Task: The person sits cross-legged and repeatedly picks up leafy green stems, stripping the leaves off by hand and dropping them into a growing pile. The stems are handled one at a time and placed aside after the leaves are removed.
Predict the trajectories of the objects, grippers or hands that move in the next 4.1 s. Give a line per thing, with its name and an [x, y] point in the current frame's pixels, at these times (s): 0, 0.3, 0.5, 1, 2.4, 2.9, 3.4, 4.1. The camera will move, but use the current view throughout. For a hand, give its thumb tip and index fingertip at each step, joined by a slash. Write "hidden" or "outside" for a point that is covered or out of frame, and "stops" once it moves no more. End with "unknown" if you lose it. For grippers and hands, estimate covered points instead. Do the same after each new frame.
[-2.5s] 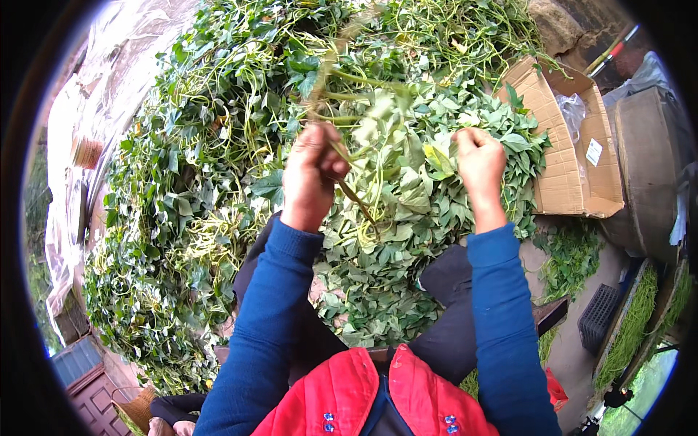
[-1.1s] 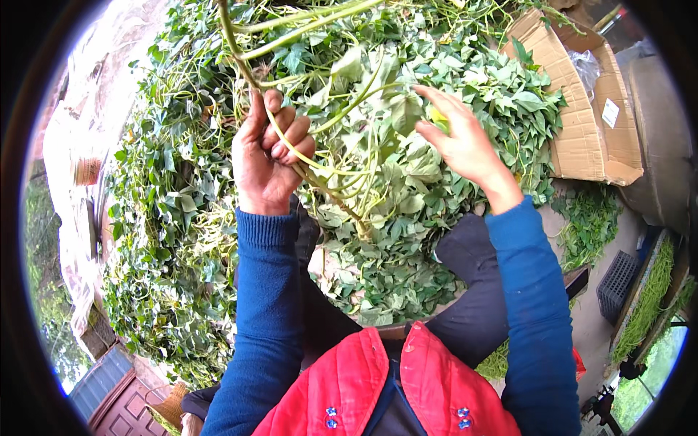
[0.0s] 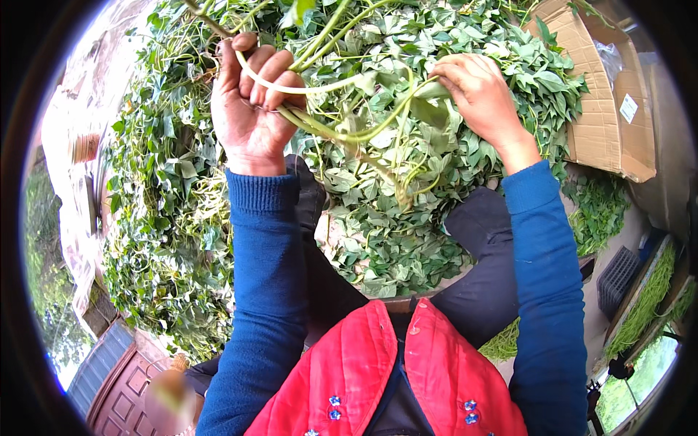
long branching green vine: [286, 104] [272, 96] [280, 88] [412, 85] [367, 51] [363, 40] [357, 32] [331, 21]
left hand: [218, 42]/[233, 49] [197, 54]/[213, 55] [205, 57]/[227, 50] [143, 98]/[130, 68] [304, 32]/[351, 26] [280, 35]/[325, 16] [273, 33]/[319, 9] [214, 42]/[259, 0]
right hand: [442, 79]/[438, 72] [483, 74]/[481, 76] [432, 91]/[437, 58] [431, 95]/[429, 101] [434, 96]/[433, 86] [447, 82]/[437, 81] [391, 98]/[398, 82] [423, 108]/[422, 105]

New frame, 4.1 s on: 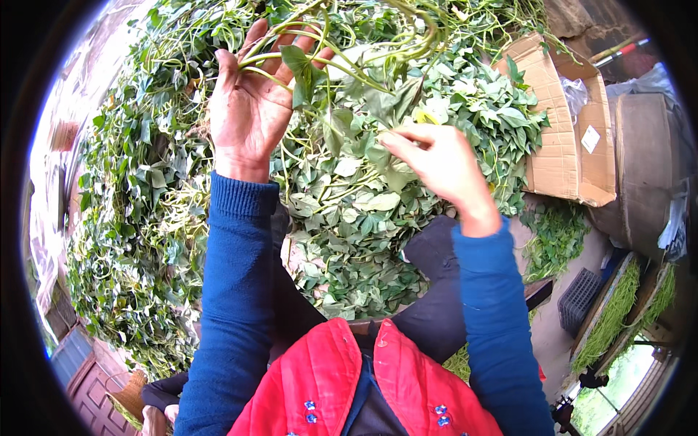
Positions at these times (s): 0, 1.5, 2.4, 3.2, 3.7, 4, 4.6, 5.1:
long branching green vine: [322, 52] [313, 89] [307, 97] [303, 101] [292, 107] [296, 106] [292, 110] [286, 110]
left hand: [215, 53]/[264, 21] [289, 58]/[325, 58] [289, 54]/[330, 47] [280, 54]/[320, 46] [273, 52]/[317, 43] [278, 51]/[326, 43] [270, 52]/[314, 39] [263, 49]/[310, 38]
right hand: [391, 140]/[390, 137] [430, 103]/[423, 91] [406, 112]/[402, 102] [420, 116]/[420, 112] [413, 107]/[410, 93] [389, 115]/[388, 90] [376, 126]/[372, 103] [398, 116]/[402, 108]

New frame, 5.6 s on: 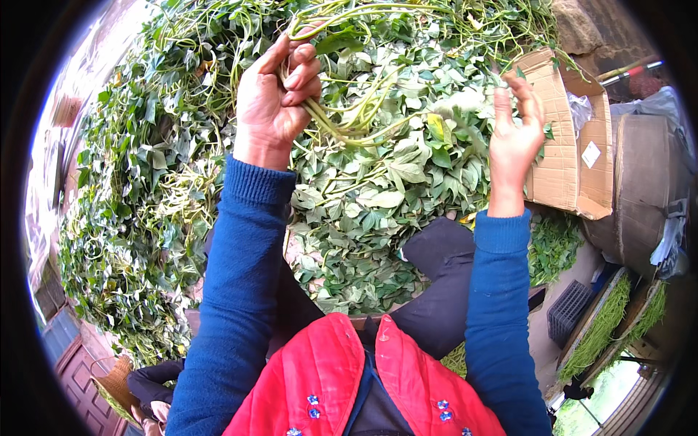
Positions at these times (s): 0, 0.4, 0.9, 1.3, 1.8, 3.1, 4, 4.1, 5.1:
long branching green vine: [305, 93] [306, 95] [300, 91] [291, 89] [292, 88] [298, 83] [367, 104] [370, 100] [373, 81]
left hand: [277, 33]/[312, 27] [273, 36]/[304, 30] [263, 36]/[276, 44] [246, 40]/[257, 46] [242, 47]/[268, 33] [253, 58]/[258, 58] [366, 89]/[357, 73] [360, 84]/[348, 68] [377, 93]/[356, 69]
right hand: [500, 89]/[501, 82] [424, 119]/[417, 96] [434, 111]/[430, 105] [399, 119]/[401, 88] [426, 110]/[427, 112] [459, 107]/[453, 103] [388, 132]/[382, 127] [391, 132]/[386, 123] [468, 94]/[470, 83]

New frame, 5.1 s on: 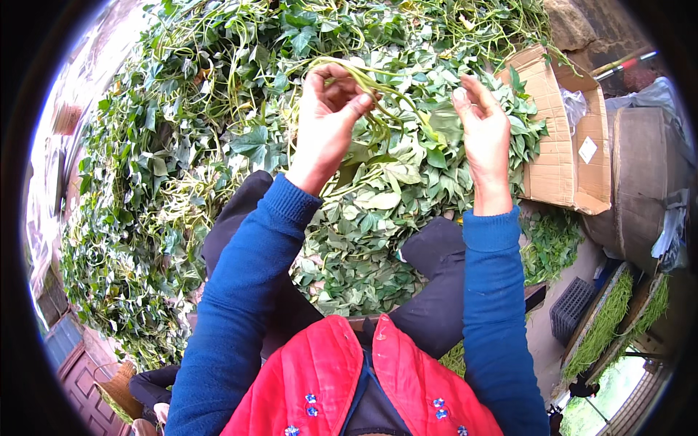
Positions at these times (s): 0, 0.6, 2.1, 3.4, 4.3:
long branching green vine: [363, 85] [388, 105] [409, 108] [394, 110] [396, 118]
left hand: [367, 96]/[347, 74] [359, 126]/[371, 131] [411, 117]/[406, 91] [382, 114]/[401, 99] [403, 114]/[409, 96]
right hand: [457, 94]/[459, 84] [427, 127]/[421, 107] [422, 113]/[418, 99] [417, 123]/[416, 114] [414, 133]/[406, 125]

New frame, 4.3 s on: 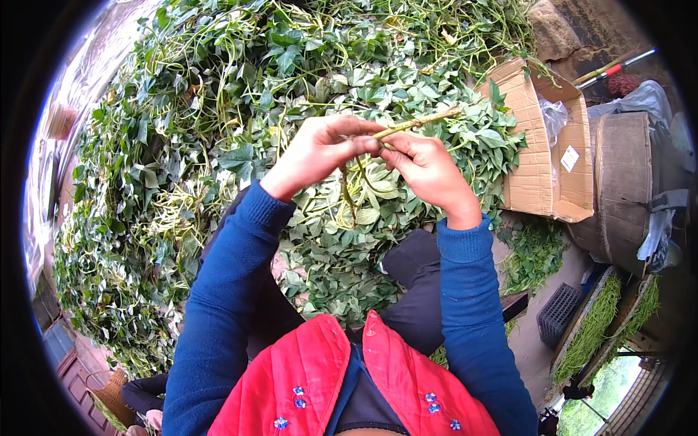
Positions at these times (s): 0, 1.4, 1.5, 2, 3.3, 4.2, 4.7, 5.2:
long branching green vine: [365, 142] [346, 151] [329, 145] [336, 138] [331, 137] [333, 136] [352, 171] [324, 121]
bunch of thin green leaf stalks: hidden [440, 126] [428, 129] [371, 158] [404, 182] [373, 148] [407, 126] [370, 168]
left hand: [371, 138]/[377, 120] [358, 137]/[360, 147] [341, 120]/[348, 130] [341, 120]/[339, 110] [326, 114]/[340, 125] [355, 140]/[349, 143] [372, 168]/[362, 180] [345, 131]/[335, 134]
right hand: [383, 155]/[376, 147] [435, 131]/[430, 130] [426, 136]/[424, 132] [364, 164]/[365, 153] [390, 154]/[383, 155] [380, 144]/[375, 135] [422, 128]/[415, 118] [335, 165]/[339, 164]

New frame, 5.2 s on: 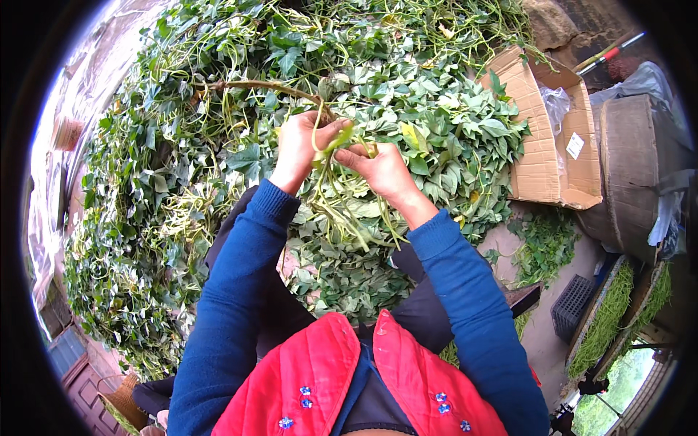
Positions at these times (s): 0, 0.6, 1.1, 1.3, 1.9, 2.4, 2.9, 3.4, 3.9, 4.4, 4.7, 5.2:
long branching green vine: [324, 116] [340, 131] [341, 123] [335, 117] [344, 124] [327, 118] [330, 112] [349, 116] [355, 148] [333, 135] [348, 149] [357, 153]
bunch of thin green leaf stalks: [371, 158] [374, 141] [390, 163] [386, 157] [376, 141] [433, 134] [375, 146] [389, 144] [388, 153] [366, 165] [372, 160] [410, 131]
left hand: [344, 124]/[335, 128] [353, 136]/[358, 139] [322, 110]/[341, 115] [320, 101]/[339, 106] [357, 127]/[357, 130] [293, 94]/[303, 107] [331, 104]/[333, 104] [332, 102]/[331, 104] [368, 144]/[365, 157] [328, 106]/[338, 119] [356, 139]/[352, 154] [361, 143]/[365, 153]
right hand: [336, 157]/[341, 156] [373, 141]/[367, 129] [369, 140]/[363, 144] [358, 146]/[354, 143] [379, 136]/[376, 124] [414, 111]/[412, 112] [361, 140]/[360, 137] [380, 149]/[361, 135] [404, 154]/[386, 146] [359, 169]/[353, 155] [383, 160]/[368, 149] [427, 131]/[410, 118]

